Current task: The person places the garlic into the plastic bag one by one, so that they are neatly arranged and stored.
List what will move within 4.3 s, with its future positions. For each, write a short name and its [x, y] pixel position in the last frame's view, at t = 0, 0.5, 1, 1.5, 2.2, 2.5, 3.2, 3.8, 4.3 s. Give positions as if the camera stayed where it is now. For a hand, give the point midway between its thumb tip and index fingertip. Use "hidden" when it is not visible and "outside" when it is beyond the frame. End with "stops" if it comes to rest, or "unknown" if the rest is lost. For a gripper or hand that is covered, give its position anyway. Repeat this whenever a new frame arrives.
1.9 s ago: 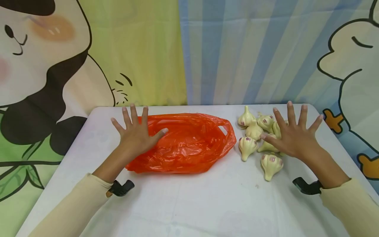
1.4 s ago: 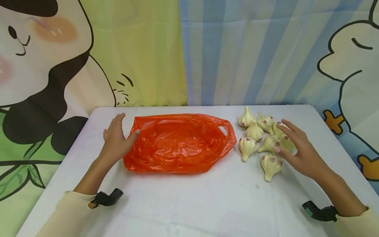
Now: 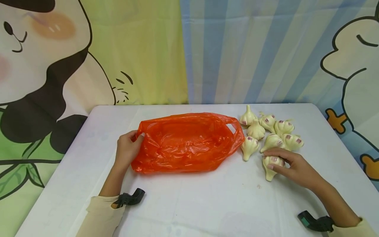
white garlic bulb: [272, 166] [273, 164] [271, 154] [261, 142] [245, 127] [238, 120] [212, 111] [187, 112] [177, 118]
right hand: [265, 161] [266, 159] [266, 148] [257, 136] [239, 123] [232, 116] [204, 108] [178, 109] [168, 115]

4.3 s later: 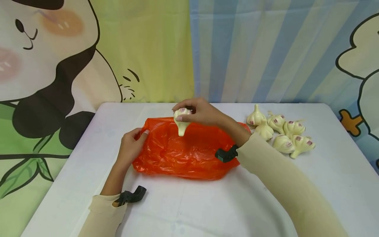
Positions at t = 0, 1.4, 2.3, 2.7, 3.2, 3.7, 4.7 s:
white garlic bulb: [182, 119] [181, 135] [180, 149] stops
right hand: [174, 116] [172, 133] [171, 134] [173, 134] [175, 137] [179, 141] [200, 141]

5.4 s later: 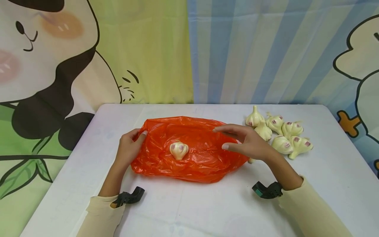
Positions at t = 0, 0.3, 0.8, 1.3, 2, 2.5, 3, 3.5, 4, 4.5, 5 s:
white garlic bulb: [252, 159] [252, 159] [252, 159] [252, 159] [260, 147] [260, 147] [259, 148] [260, 147] [264, 142] [265, 137] [264, 129]
right hand: [218, 139] [228, 139] [245, 137] [252, 140] [249, 142] [249, 143] [248, 143] [250, 141] [253, 136] [254, 131] [251, 124]

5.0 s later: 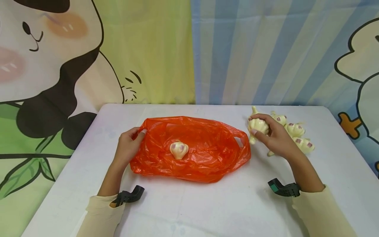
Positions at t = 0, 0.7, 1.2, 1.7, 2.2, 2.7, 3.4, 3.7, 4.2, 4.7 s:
white garlic bulb: [258, 128] [248, 119] [238, 116] [226, 117] [215, 119] [206, 118] [196, 127] [193, 132] [195, 136] [197, 137]
right hand: [251, 124] [241, 115] [231, 114] [218, 116] [207, 118] [198, 118] [188, 127] [185, 133] [186, 137] [188, 137]

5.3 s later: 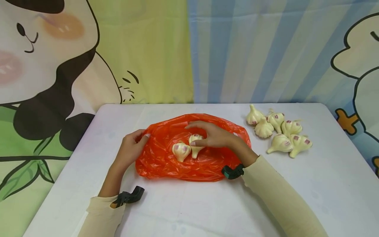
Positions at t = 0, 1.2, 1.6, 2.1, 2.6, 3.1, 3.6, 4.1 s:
right hand: [187, 137] [190, 139] [194, 140] [202, 142] [216, 145] [225, 149] [236, 150] [253, 146]

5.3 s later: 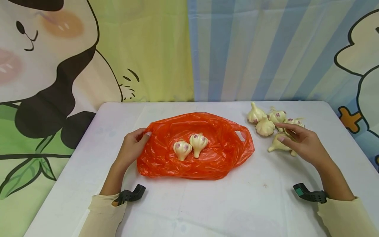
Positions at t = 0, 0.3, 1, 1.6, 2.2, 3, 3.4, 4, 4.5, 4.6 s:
white garlic bulb: [281, 142] [282, 141] [285, 141] [285, 140] [285, 134] [260, 119] [254, 117] [241, 115] [227, 112] [225, 112]
right hand: [278, 132] [276, 132] [277, 137] [280, 134] [280, 128] [252, 115] [245, 114] [232, 112] [218, 110] [216, 110]

